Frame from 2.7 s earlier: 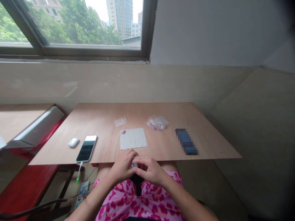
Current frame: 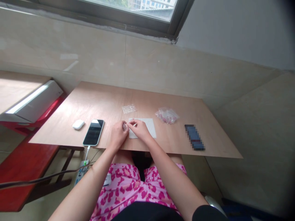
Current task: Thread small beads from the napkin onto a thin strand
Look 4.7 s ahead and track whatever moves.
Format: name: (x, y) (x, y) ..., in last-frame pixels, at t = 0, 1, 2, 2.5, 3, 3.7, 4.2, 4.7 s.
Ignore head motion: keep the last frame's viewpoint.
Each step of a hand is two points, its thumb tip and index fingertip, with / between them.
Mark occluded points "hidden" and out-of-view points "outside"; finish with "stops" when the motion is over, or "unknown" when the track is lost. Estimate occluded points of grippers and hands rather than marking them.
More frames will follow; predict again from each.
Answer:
small clear zip bag: (125, 127) (125, 127) (126, 127) (125, 126) (125, 126) (148, 137) (155, 150) (155, 149)
left hand: (126, 126)/(127, 124) (127, 127)/(127, 125) (127, 127)/(127, 124) (127, 126)/(128, 125) (127, 126)/(128, 125) (152, 140)/(147, 131) (155, 147)/(151, 144) (155, 146)/(152, 145)
right hand: (130, 122)/(129, 124) (130, 123)/(129, 125) (135, 119)/(134, 118) (135, 119)/(134, 119) (129, 124)/(128, 124) (154, 137)/(151, 133) (159, 145)/(157, 140) (158, 146)/(156, 144)

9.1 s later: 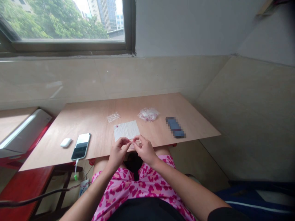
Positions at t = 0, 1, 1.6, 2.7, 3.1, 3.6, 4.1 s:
small clear zip bag: (131, 145) (131, 140) (131, 142) hidden hidden hidden hidden
small clear zip bag: (113, 117) (113, 117) (113, 117) (117, 116) (118, 114) (131, 141) (128, 144)
left hand: (130, 142)/(129, 142) (125, 137)/(123, 135) (117, 134)/(116, 134) (120, 118)/(116, 113) (121, 115)/(118, 111) (133, 144)/(133, 138) (132, 149)/(130, 138)
right hand: (134, 142)/(133, 142) (140, 136)/(138, 137) (138, 132)/(138, 133) (149, 125)/(147, 123) (143, 130)/(142, 131) (133, 142)/(131, 141) (130, 143)/(129, 145)

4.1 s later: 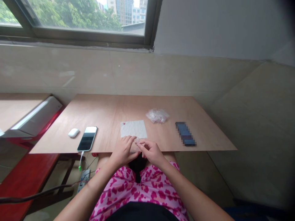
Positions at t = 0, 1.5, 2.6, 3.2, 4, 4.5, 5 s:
small clear zip bag: (136, 145) (114, 130) (114, 130) (114, 129) (115, 130) (137, 143) (141, 148)
small pink beads: (124, 123) (124, 123) (124, 123) (119, 128) (128, 138) (136, 147) hidden
left hand: (139, 151)/(138, 139) (118, 131)/(118, 128) (118, 130)/(117, 127) (117, 130)/(117, 127) (118, 131)/(117, 128) (136, 138)/(135, 137) (137, 143)/(136, 146)
right hand: (138, 145)/(136, 146) (125, 125)/(124, 125) (124, 121)/(123, 123) (119, 129)/(117, 130) (119, 132)/(118, 131) (141, 137)/(140, 138) (143, 143)/(143, 138)

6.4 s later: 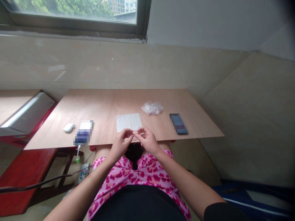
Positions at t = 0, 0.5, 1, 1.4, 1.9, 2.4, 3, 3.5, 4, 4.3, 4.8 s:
small clear zip bag: (135, 137) (135, 136) (136, 136) (136, 136) (137, 134) (137, 133) (135, 131) (130, 127) (152, 107) hidden hidden
left hand: (134, 135)/(133, 134) (133, 134)/(132, 134) (134, 134)/(133, 134) (133, 133)/(133, 132) (131, 132)/(131, 130) (130, 131)/(131, 130) (128, 131)/(130, 130) (124, 127)/(124, 126) (124, 127)/(124, 129) (130, 132)/(134, 127) (136, 140)/(143, 136)
right hand: (135, 134)/(138, 133) (137, 133)/(141, 132) (136, 133)/(140, 133) (137, 132)/(143, 132) (140, 130)/(146, 129) (142, 128)/(147, 128) (147, 124)/(150, 125) (136, 127)/(137, 128) (154, 107)/(156, 105) (138, 130)/(136, 123) (139, 140)/(129, 130)

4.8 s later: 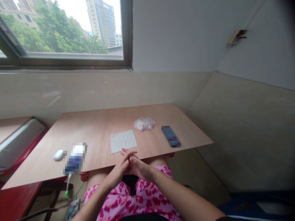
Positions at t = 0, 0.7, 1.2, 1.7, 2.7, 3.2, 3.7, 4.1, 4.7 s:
left hand: (129, 159)/(136, 154) (132, 159)/(132, 164) (139, 171)/(139, 153) (137, 175)/(141, 155) (142, 179)/(141, 156) (140, 167)/(143, 161) (139, 169)/(138, 151) (139, 172)/(138, 158) (137, 165)/(137, 155)
right hand: (132, 158)/(122, 148) (133, 158)/(116, 154) (123, 163)/(124, 157) (124, 168)/(128, 169) (126, 155)/(126, 166) (127, 154)/(127, 163) (125, 155)/(124, 161) (124, 156)/(122, 163) (125, 164)/(125, 167)

